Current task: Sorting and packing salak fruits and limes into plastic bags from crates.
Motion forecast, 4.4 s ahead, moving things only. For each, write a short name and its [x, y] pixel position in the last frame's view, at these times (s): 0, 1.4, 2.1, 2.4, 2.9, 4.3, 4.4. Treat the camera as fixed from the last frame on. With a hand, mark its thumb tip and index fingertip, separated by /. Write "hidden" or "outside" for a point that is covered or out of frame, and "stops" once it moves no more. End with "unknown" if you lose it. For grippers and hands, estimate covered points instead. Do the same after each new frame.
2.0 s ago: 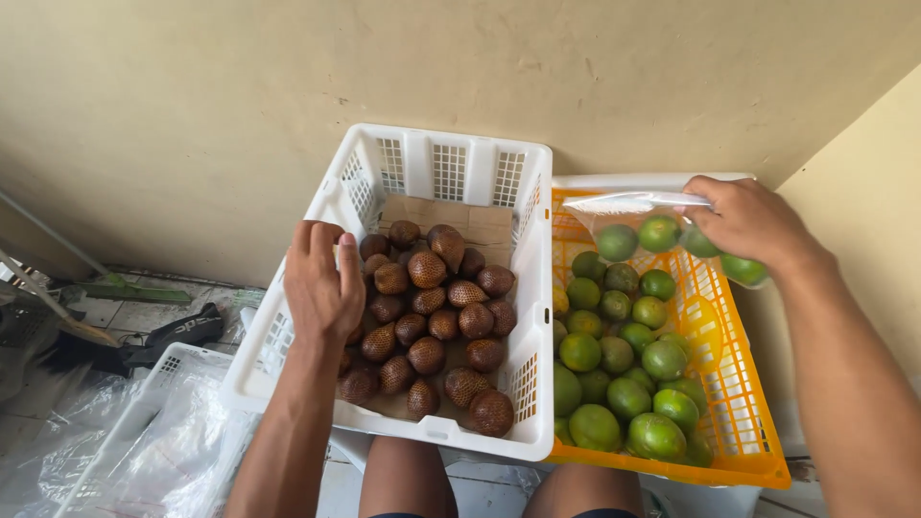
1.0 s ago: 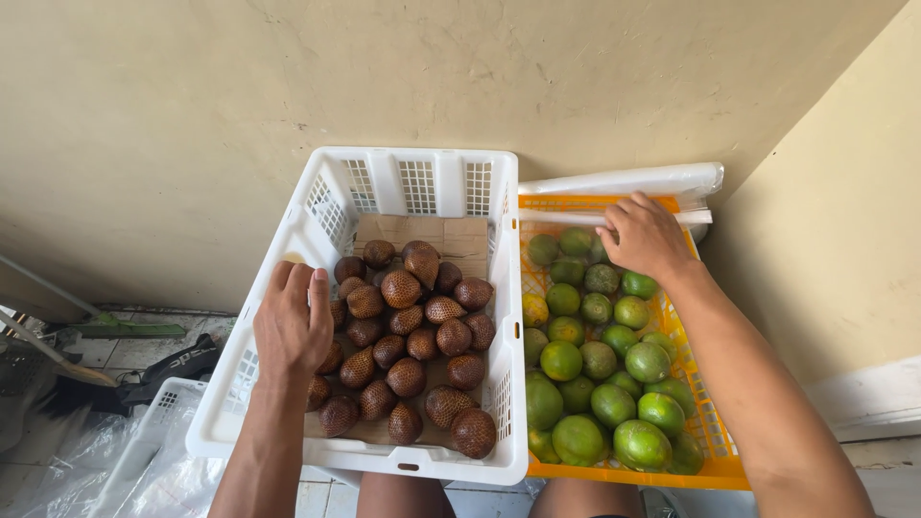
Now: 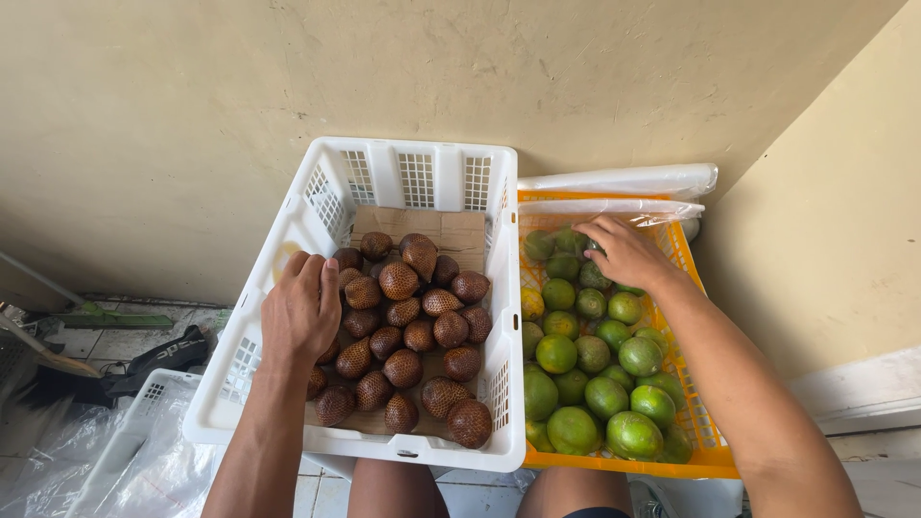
bright green lime with a yellow spot: [558, 294] [558, 294] [558, 294] [577, 281] hidden [559, 292] [559, 292]
left hand: [325, 259]/[332, 284] [335, 263]/[338, 288] [337, 261]/[340, 288] [339, 263]/[340, 290] [340, 265]/[342, 292] [349, 271]/[347, 303] [350, 271]/[347, 303]
right hand: [586, 248]/[577, 231] [548, 269]/[571, 233] [568, 252]/[587, 229] [563, 253]/[591, 256] [520, 286]/[524, 271] [538, 269]/[580, 275] [536, 273]/[579, 276]

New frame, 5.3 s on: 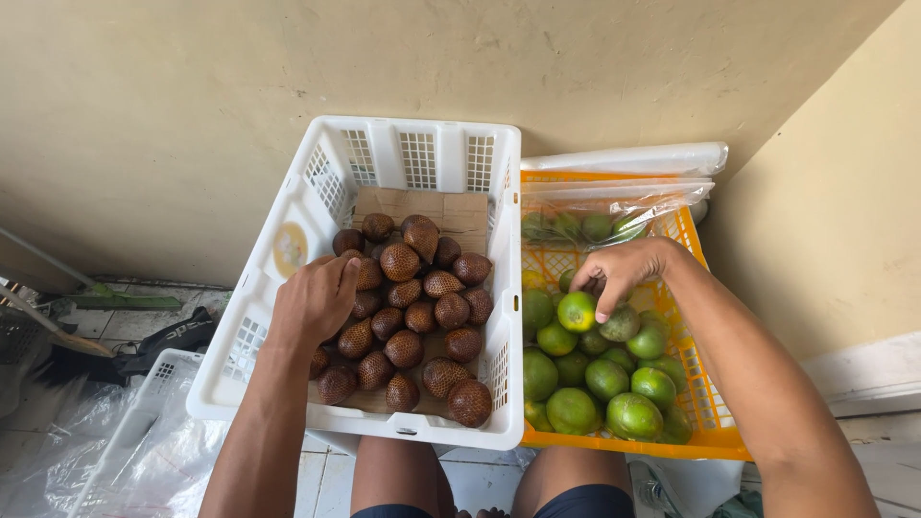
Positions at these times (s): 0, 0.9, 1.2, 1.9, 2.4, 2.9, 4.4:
bright green lime with a yellow spot: [577, 311] [576, 360] stops
light yellow-green lime: hidden hidden hidden [607, 286] [610, 281] [649, 295] [678, 356]
large dull green lime: [535, 308] [536, 311] [538, 331] stops
left hand: [356, 259]/[350, 287] [358, 259]/[350, 292] [356, 260]/[350, 292] [358, 264]/[351, 291] [361, 263]/[355, 294] [367, 266]/[361, 294] [377, 278]/[368, 303]
right hand: [603, 322]/[567, 308] [543, 316]/[525, 297] [538, 315]/[541, 304] [636, 300]/[602, 275] [627, 298]/[605, 269] [660, 315]/[639, 273] [642, 153]/[632, 159]

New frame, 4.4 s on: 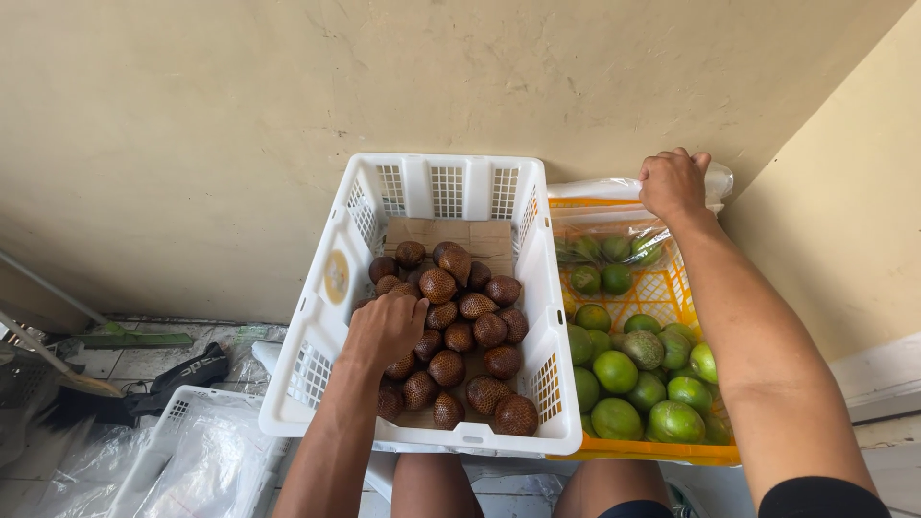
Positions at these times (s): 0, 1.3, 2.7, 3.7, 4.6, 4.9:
empty clear zip bag: hidden [584, 193] [444, 263] [391, 220] stops
left hand: [423, 300]/[412, 326] [449, 298]/[435, 288] [370, 262]/[360, 238] [265, 265]/[255, 269] [280, 274]/[261, 268] [277, 273]/[260, 271]
right hand: [652, 180]/[644, 185] [678, 109]/[669, 116] [437, 254]/[438, 251] [474, 220]/[505, 239] [478, 221]/[507, 227] [479, 221]/[507, 227]

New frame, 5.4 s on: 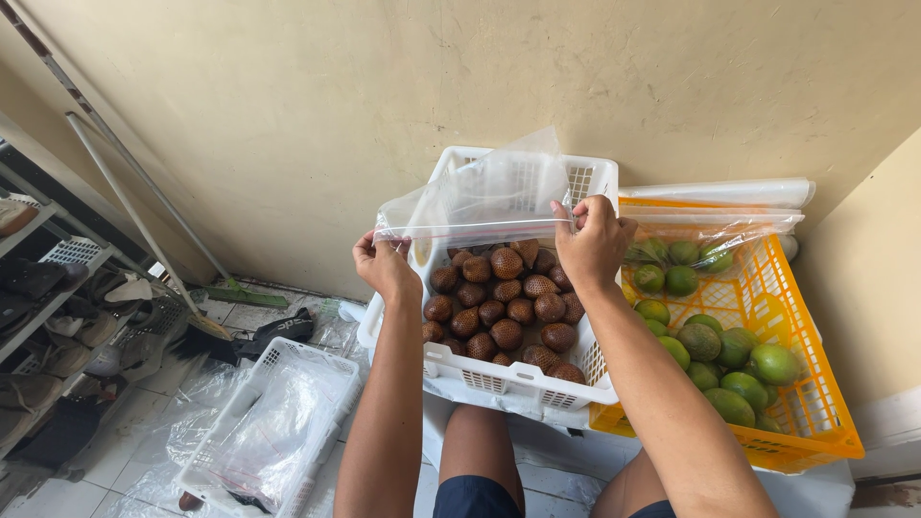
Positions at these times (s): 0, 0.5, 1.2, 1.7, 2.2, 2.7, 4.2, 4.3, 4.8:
empty clear zip bag: [482, 197] [492, 202] [497, 221] [505, 210] [518, 221] [515, 213] [518, 202] [518, 198] [518, 218]
left hand: [386, 237]/[376, 233] [401, 233]/[398, 225] [408, 228]/[399, 228] [428, 207]/[430, 215] [428, 206]/[431, 212] [444, 213]/[439, 209] [427, 206]/[421, 202] [424, 205]/[420, 200] [429, 219]/[431, 214]
right hand: [555, 205]/[578, 213] [561, 205]/[580, 215] [569, 237]/[576, 229] [591, 206]/[592, 204] [603, 210]/[609, 225] [602, 216]/[598, 203] [611, 205]/[611, 203] [612, 202]/[612, 198] [603, 216]/[605, 206]

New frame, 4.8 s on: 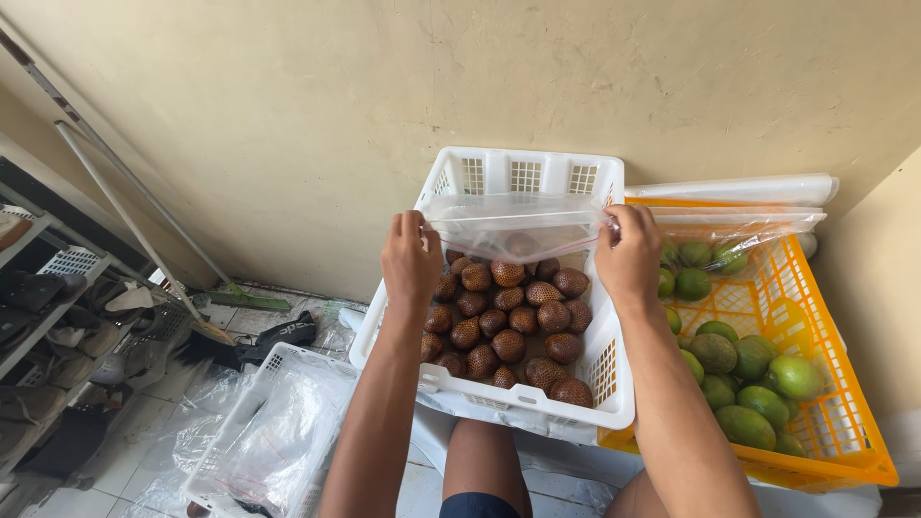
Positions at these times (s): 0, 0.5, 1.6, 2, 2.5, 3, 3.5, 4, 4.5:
left hand: [421, 230]/[423, 225] [424, 218]/[418, 211] [430, 237]/[426, 225] [435, 236]/[431, 227] [417, 221]/[406, 221] [412, 224]/[407, 221] [441, 226]/[441, 230] [425, 218]/[425, 218] [417, 217]/[410, 204]
right hand: [607, 222]/[609, 212] [618, 211]/[624, 201] [617, 229]/[614, 220] [625, 226]/[631, 206] [609, 217]/[613, 209] [594, 210]/[595, 197] [612, 214]/[613, 214] [618, 210]/[619, 222] [623, 218]/[625, 198]

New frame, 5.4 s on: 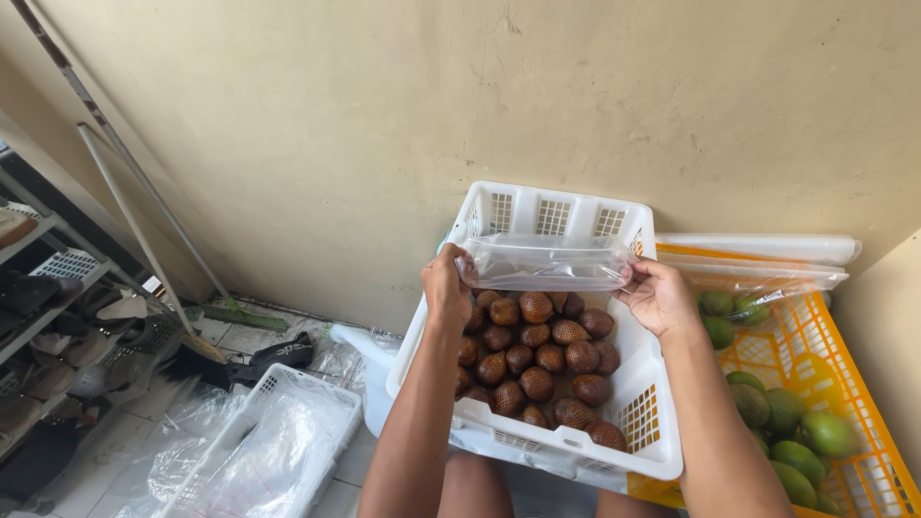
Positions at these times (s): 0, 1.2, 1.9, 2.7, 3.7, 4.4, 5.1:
empty clear zip bag: [547, 263] [559, 269] [553, 272] [551, 261] [541, 284] [544, 279] [541, 254]
left hand: [463, 252]/[463, 259] [482, 252]/[481, 248] [475, 255]/[473, 247] [457, 258]/[449, 256] [459, 240]/[457, 248] [472, 263]/[470, 249] [446, 247]/[444, 240]
right hand: [633, 265]/[633, 261] [632, 274]/[640, 259] [628, 270]/[632, 257] [653, 261]/[649, 248] [625, 285]/[619, 281] [624, 281]/[622, 256] [633, 263]/[639, 246]

